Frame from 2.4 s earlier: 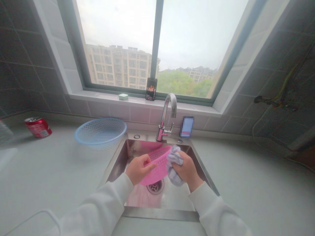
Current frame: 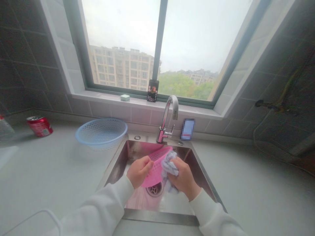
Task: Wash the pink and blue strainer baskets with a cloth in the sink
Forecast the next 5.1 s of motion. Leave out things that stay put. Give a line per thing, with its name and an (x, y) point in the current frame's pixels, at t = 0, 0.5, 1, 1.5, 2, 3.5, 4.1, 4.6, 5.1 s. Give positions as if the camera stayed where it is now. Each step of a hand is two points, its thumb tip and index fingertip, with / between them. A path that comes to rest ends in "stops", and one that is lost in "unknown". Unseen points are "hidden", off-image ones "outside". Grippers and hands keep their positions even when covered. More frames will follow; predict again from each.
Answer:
pink strainer basket: (156, 167) (155, 166) (157, 169) (153, 175) (155, 168) (155, 171) stops
pale grey-white cloth: (170, 171) (166, 177) (179, 166) (165, 176) (169, 172) (167, 174) (165, 174) (177, 167) (176, 168)
right hand: (170, 171)/(171, 172) (166, 176)/(167, 177) (179, 160)/(177, 160) (167, 175)/(166, 175) (169, 169)/(169, 171) (168, 174)/(168, 175) (165, 177)/(165, 178) (177, 163)/(177, 163) (174, 165)/(174, 166)

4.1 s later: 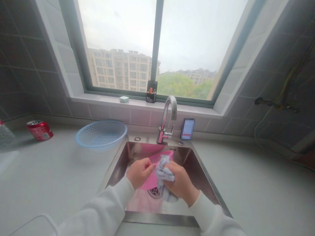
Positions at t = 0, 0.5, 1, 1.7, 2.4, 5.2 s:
pink strainer basket: (155, 170) (157, 172) (156, 173) (156, 165) (157, 170) (152, 155)
pale grey-white cloth: (165, 176) (177, 168) (176, 169) (162, 180) (173, 171) (169, 176)
left hand: (155, 164)/(148, 172) (153, 164)/(155, 169) (155, 163)/(148, 170) (155, 164)/(150, 172) (155, 163)/(149, 171) (132, 146)/(139, 148)
right hand: (165, 178)/(165, 179) (177, 163)/(177, 164) (175, 166)/(174, 167) (164, 181)/(165, 181) (173, 169)/(174, 171) (168, 177)/(169, 179)

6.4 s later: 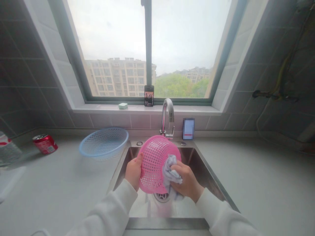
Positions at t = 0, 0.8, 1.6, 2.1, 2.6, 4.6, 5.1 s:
pink strainer basket: (157, 164) (158, 172) (160, 169) (159, 169) (162, 169) (168, 169) (165, 159)
pale grey-white cloth: (172, 176) (173, 175) (182, 165) (168, 180) (188, 165) hidden hidden
left hand: (143, 152)/(147, 162) (152, 156)/(148, 169) (155, 158)/(148, 171) (155, 161)/(148, 173) (152, 160)/(143, 171) (142, 168)/(143, 180) (139, 165)/(141, 170)
right hand: (172, 177)/(173, 178) (170, 178)/(170, 177) (181, 164)/(180, 163) (169, 182)/(168, 181) (187, 160)/(183, 156) unknown

